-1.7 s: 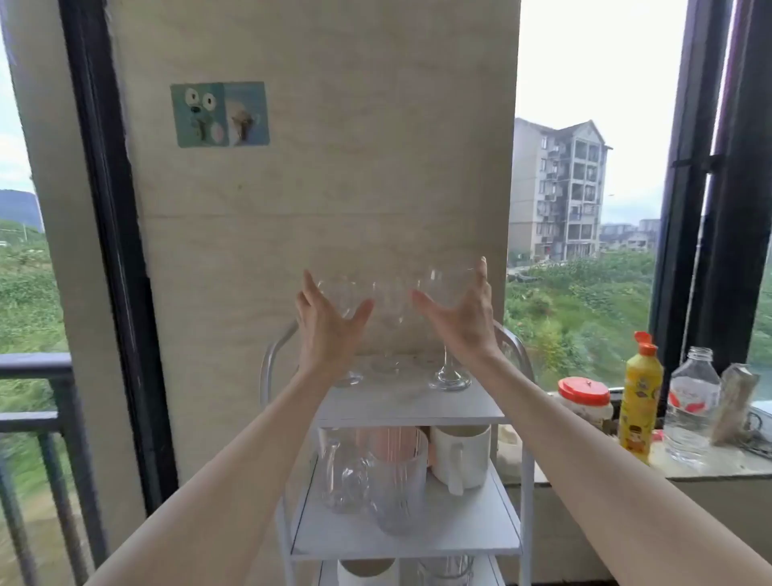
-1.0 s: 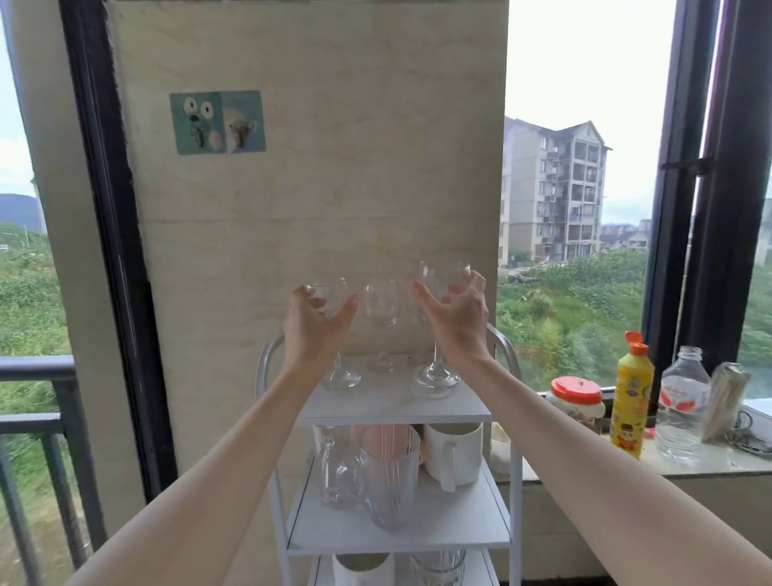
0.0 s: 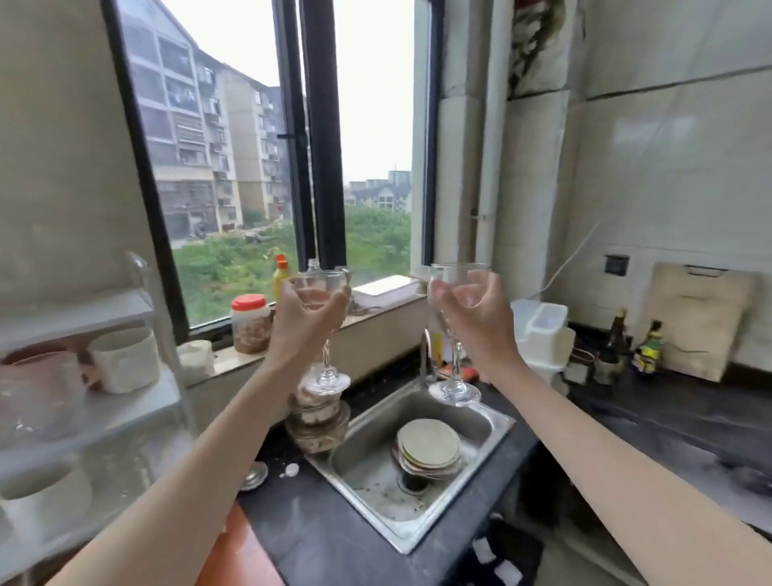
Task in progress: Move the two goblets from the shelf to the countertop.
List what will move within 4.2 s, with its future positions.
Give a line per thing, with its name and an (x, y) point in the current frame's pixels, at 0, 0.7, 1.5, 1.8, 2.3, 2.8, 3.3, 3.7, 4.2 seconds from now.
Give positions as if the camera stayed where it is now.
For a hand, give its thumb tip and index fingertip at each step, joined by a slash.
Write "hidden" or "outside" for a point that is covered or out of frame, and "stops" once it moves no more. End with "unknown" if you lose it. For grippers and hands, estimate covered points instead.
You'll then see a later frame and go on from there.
small clear goblet: (323, 324) (755, 349) outside outside outside outside stops
large clear goblet: (457, 326) outside outside outside outside outside outside stops
left hand: (347, 285)/(312, 274) outside/(759, 318) outside outside outside outside outside outside outside
right hand: (432, 281)/(461, 272) outside outside outside outside outside outside outside outside

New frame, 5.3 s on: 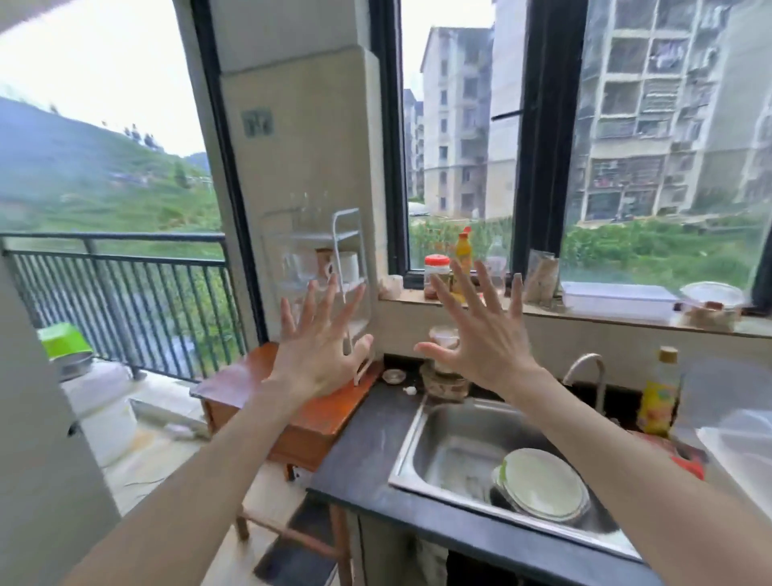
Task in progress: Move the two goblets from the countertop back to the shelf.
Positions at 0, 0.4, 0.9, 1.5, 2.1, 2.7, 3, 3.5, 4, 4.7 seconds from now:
small clear goblet: hidden (309, 211) (309, 211) (309, 211) (318, 212) (299, 198) (295, 213) (325, 256) (560, 436) hidden
small clear goblet: hidden (329, 209) (329, 209) (329, 209) (328, 208) (314, 192) (301, 201) (358, 265) outside hidden
left hand: (368, 332)/(359, 278) (275, 281)/(262, 242) (238, 255)/(230, 231) (289, 208)/(281, 190) (321, 201)/(312, 194) (303, 187)/(296, 181) (295, 198)/(294, 194) (306, 225)/(346, 236) (567, 399)/(605, 386) unknown
right hand: (416, 344)/(437, 268) (301, 281)/(312, 225) (258, 246)/(264, 210) (305, 201)/(316, 180) (325, 194)/(336, 199) (312, 174)/(327, 177) (304, 178)/(308, 182) (356, 230)/(372, 237) (668, 467)/(665, 507) unknown

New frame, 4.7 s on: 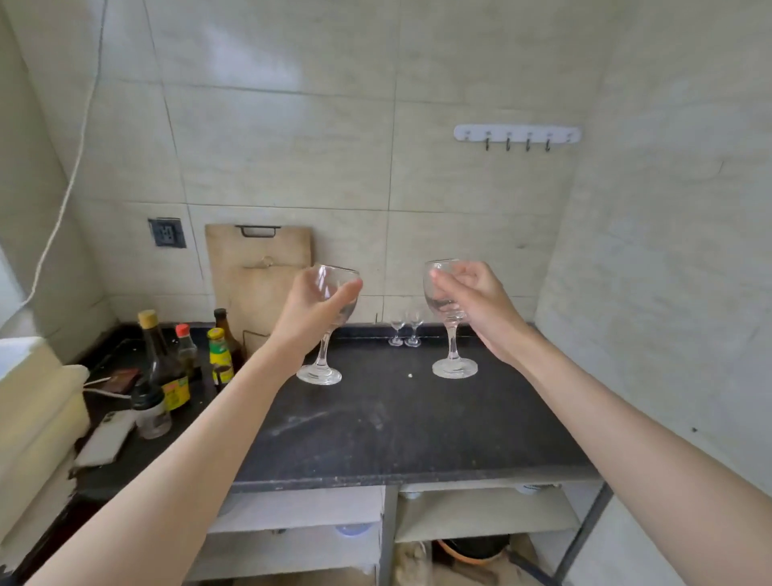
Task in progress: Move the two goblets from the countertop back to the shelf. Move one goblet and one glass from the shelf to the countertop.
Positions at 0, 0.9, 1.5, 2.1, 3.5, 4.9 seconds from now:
small clear goblet: (329, 320) (443, 315) (438, 328) (437, 329) hidden hidden
small clear goblet: (450, 314) (480, 307) (457, 321) (454, 324) hidden hidden
left hand: (361, 282)/(342, 291) (459, 299)/(443, 292) (448, 320)/(436, 310) (447, 320)/(430, 309) (347, 244)/(334, 206) unknown
right hand: (428, 270)/(444, 268) (473, 294)/(477, 287) (453, 315)/(457, 306) (450, 319)/(453, 311) (370, 238)/(362, 195) unknown

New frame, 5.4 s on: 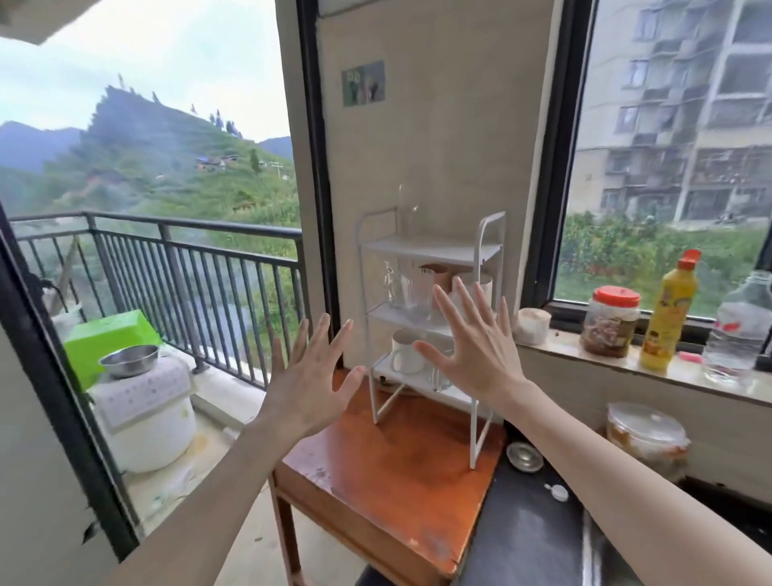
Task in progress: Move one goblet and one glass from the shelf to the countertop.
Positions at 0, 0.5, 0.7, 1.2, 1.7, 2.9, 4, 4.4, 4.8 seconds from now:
small clear goblet: (409, 211) (409, 211) (409, 211) (409, 211) (410, 208) (402, 272) hidden hidden hidden
ribbed glass with handle: (417, 294) (417, 294) (417, 294) (417, 294) (418, 292) (460, 353) hidden hidden hidden
left hand: (359, 364)/(348, 314) (348, 295)/(345, 267) (364, 268)/(362, 247) (408, 219)/(395, 207) (420, 206)/(407, 204) (410, 263)/(433, 255) unknown
right hand: (414, 339)/(436, 279) (400, 299)/(430, 277) (399, 288)/(434, 271) (406, 286)/(432, 266) (406, 289)/(429, 270) (437, 332)/(483, 319) unknown

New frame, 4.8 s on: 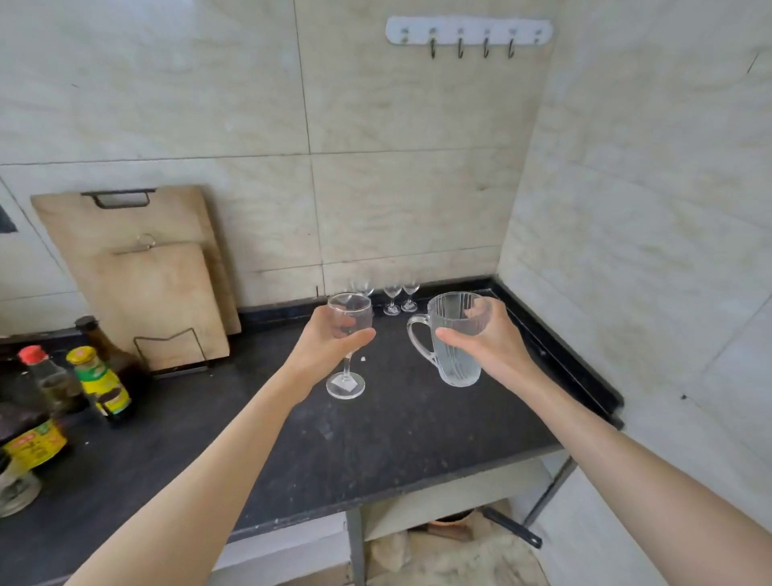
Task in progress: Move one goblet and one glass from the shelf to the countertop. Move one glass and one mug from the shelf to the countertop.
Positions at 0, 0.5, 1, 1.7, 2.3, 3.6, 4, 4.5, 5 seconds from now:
small clear goblet: (349, 342) (425, 270) (430, 284) (441, 285) (445, 280) hidden hidden hidden hidden
ribbed glass with handle: (457, 338) (489, 269) (479, 276) (470, 283) (474, 274) hidden hidden hidden hidden
left hand: (375, 334)/(377, 329) (439, 271)/(427, 261) (441, 284)/(423, 276) (449, 291)/(429, 281) (450, 293)/(424, 283) unknown
right hand: (435, 329)/(467, 303) (475, 266)/(494, 244) (469, 280)/(479, 264) (464, 288)/(471, 273) (469, 270)/(481, 256) unknown

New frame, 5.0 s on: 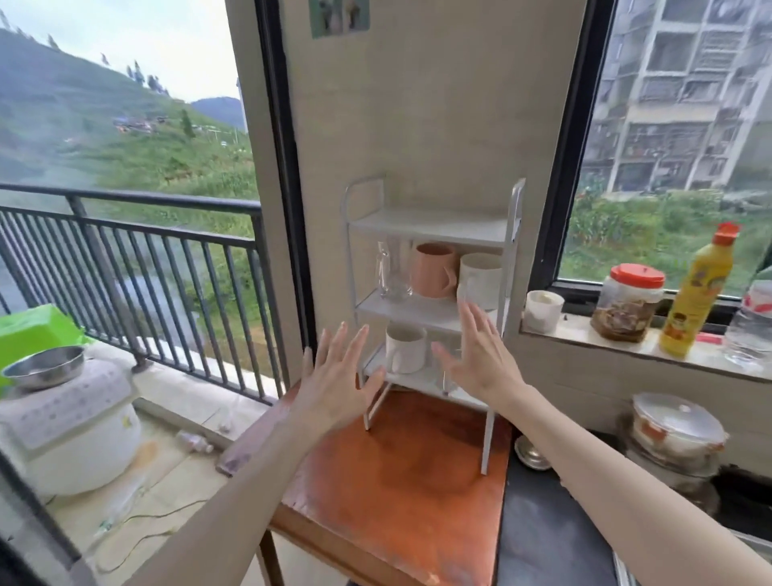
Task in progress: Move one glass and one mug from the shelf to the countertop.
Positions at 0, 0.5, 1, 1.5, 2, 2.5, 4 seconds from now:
smooth clear glass with handle: (392, 268) (392, 268) (393, 269) (388, 276) (363, 334) (533, 515) hidden
white ceramic mug: (481, 280) (481, 280) (482, 281) (480, 284) (441, 328) outside hidden
left hand: (382, 363)/(364, 320) (384, 277)/(375, 268) (386, 255)/(393, 270) (379, 260)/(387, 273) (352, 310)/(358, 332) (524, 479)/(501, 520) unknown
right hand: (434, 339)/(462, 293) (452, 285)/(471, 275) (468, 277)/(464, 287) (479, 286)/(465, 295) (445, 331)/(430, 343) outside unknown

